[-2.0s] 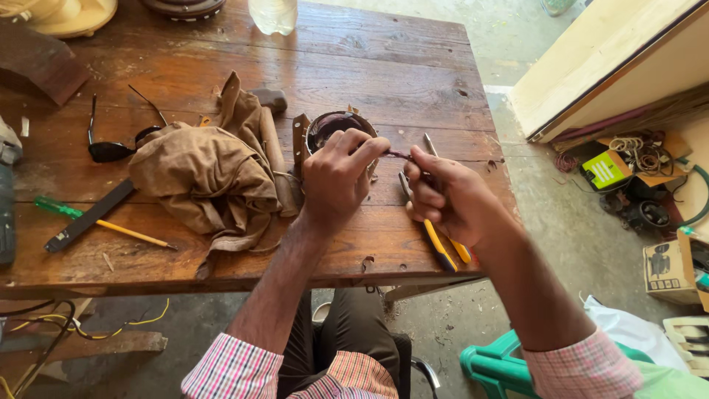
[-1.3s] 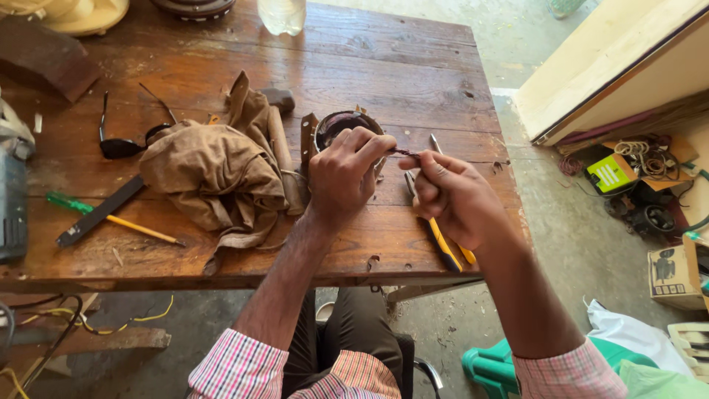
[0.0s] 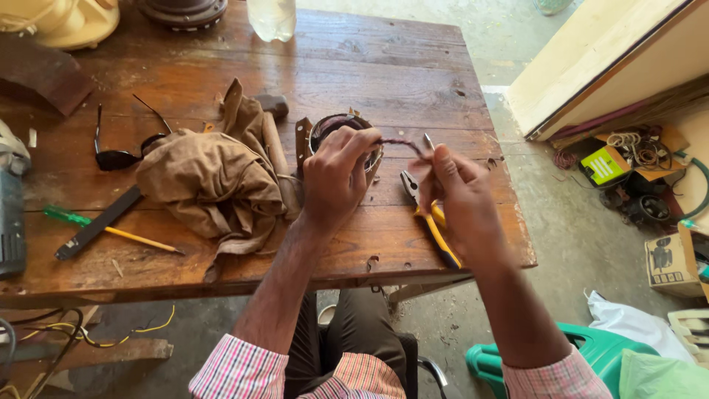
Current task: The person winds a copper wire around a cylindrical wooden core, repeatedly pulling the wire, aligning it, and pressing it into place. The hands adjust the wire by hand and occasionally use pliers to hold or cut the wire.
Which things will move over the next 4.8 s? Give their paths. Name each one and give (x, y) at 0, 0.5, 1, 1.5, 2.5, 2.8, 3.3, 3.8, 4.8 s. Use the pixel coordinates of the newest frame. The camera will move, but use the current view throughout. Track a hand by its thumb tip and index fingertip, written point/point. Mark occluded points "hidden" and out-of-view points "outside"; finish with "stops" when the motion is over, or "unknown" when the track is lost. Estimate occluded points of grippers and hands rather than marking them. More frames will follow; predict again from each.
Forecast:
twisted copper wire bundle: (399, 142) (398, 135) (400, 132) (396, 143) (250, 109) (228, 86) (232, 78) (246, 77) (234, 90)
left hand: (368, 138)/(376, 134) (361, 142)/(371, 130) (364, 138)/(371, 132) (361, 137)/(368, 135) (356, 163)/(341, 155) (338, 140)/(326, 144) (347, 146)/(336, 142) (337, 127)/(333, 133) (339, 158)/(323, 158)
right hand: (428, 157)/(419, 155) (426, 151)/(410, 159) (425, 144)/(438, 133) (455, 143)/(429, 157) (421, 186)/(429, 176) (419, 189)/(434, 169) (419, 189)/(443, 162) stops

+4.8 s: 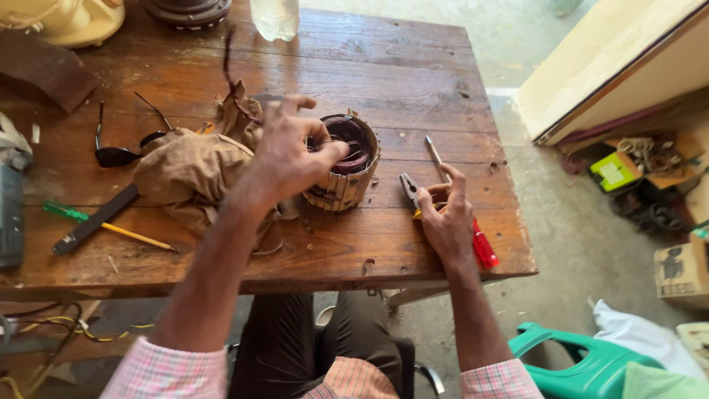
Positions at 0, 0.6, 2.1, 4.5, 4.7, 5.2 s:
twisted copper wire bundle: (233, 89) (220, 83) (229, 108) (349, 104) stops
left hand: (338, 159)/(322, 159) (336, 141)/(315, 116) (230, 125)/(205, 116) (340, 94)/(349, 90) (336, 104)/(349, 98) (333, 109)/(340, 104)

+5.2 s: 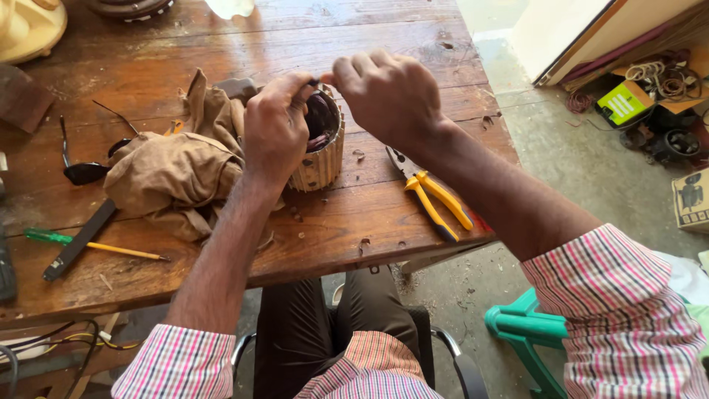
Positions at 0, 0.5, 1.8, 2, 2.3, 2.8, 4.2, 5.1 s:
twisted copper wire bundle: (317, 81) (321, 70) (335, 76) (335, 71) (303, 74) (193, 110) (176, 72) (176, 72)
brown cloth: (181, 172) (181, 172) (181, 172) (181, 172) (181, 172) (181, 172) hidden (129, 85)
left hand: (305, 86)/(311, 79) (311, 81)/(314, 78) (308, 81)/(316, 80) (308, 79)/(311, 82) (273, 89)/(247, 70) (240, 109)/(231, 105) unknown
right hand: (330, 78)/(356, 78) (344, 65)/(347, 58) (363, 85)/(371, 88) (371, 94)/(377, 79) (446, 100)/(476, 70) (425, 148)/(439, 124) (428, 152)/(440, 129) (428, 154)/(441, 130)

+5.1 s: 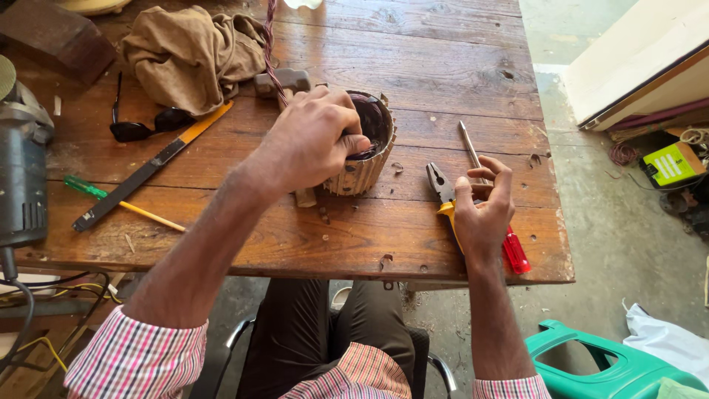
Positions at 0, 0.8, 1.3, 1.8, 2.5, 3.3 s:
left hand: (369, 150)/(353, 144) (349, 162)/(343, 145) (360, 133)/(355, 102) (359, 119)/(363, 111) (373, 78)/(370, 84) (348, 58)/(355, 87)
right hand: (464, 180)/(483, 159) (378, 149)/(400, 75) (370, 141)/(379, 90) (366, 124)/(374, 93) (369, 132)/(373, 96) (359, 147)/(371, 105)

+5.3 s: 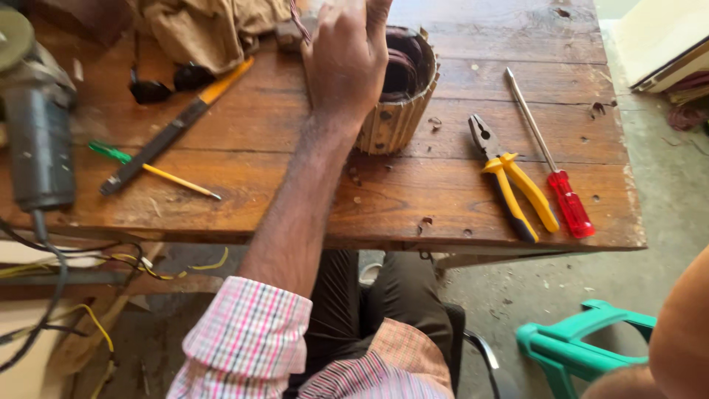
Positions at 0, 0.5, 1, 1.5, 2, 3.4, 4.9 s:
twisted copper wire bundle: (297, 19) (297, 19) (297, 19) (297, 19) (297, 19) (297, 19) outside
left hand: outside/(375, 16) outside/(369, 8) outside outside/(378, 22) (390, 58)/(386, 58) (422, 98)/(416, 88) (416, 61)/(409, 64)

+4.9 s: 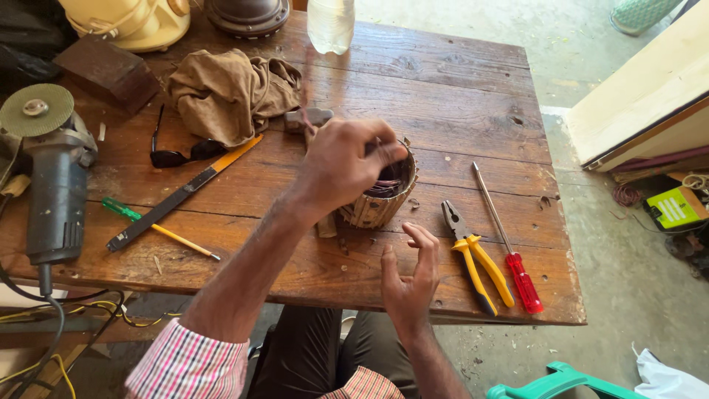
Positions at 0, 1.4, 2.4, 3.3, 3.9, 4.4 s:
twisted copper wire bundle: (305, 100) (330, 105) (410, 138) (413, 135) (405, 122) (403, 133)
left hand: (399, 153)/(394, 153) (346, 120)/(343, 115) (388, 148)/(405, 133) (395, 143)/(409, 131) (390, 132)/(403, 130) (390, 140)/(405, 142)
right hand: (390, 247)/(406, 226) (416, 221)/(427, 204) (418, 155)/(421, 144) (431, 152)/(438, 142) (425, 133)/(422, 110) (413, 138)/(411, 139)

